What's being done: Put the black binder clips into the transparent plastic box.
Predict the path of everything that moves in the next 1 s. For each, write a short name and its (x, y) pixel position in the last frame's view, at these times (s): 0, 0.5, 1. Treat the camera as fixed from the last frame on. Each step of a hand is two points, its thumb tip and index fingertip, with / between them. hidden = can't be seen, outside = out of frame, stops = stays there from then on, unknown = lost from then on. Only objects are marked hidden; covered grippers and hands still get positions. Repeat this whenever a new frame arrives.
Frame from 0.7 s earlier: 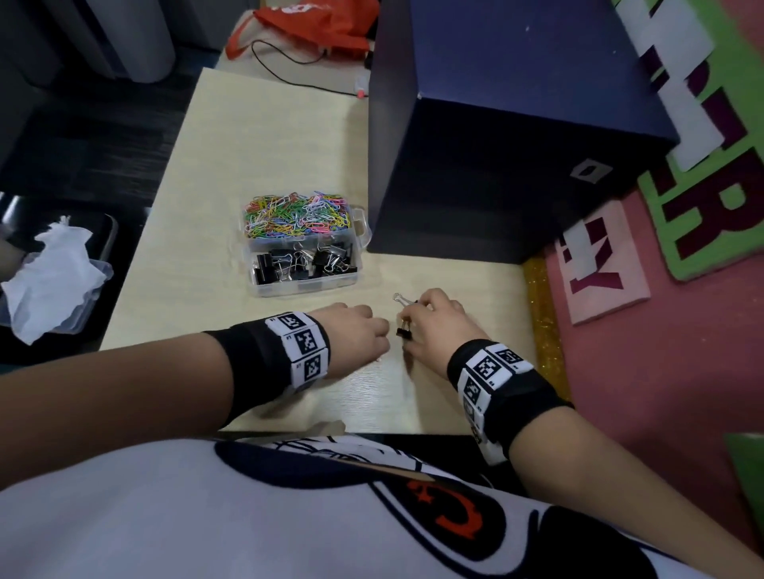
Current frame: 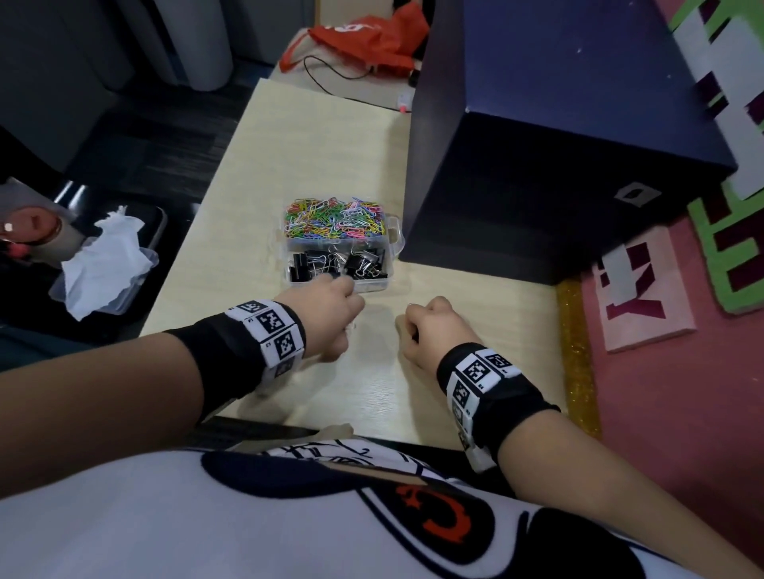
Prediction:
transparent plastic box of clips: (338, 244) (338, 247) (345, 296)
black binder clips: (414, 333) (415, 303) hidden
left hand: (337, 335)/(344, 314) (332, 290)/(321, 289) (311, 250)/(315, 231)
right hand: (413, 338)/(415, 334) (421, 312)/(416, 310) (404, 299)/(411, 301)

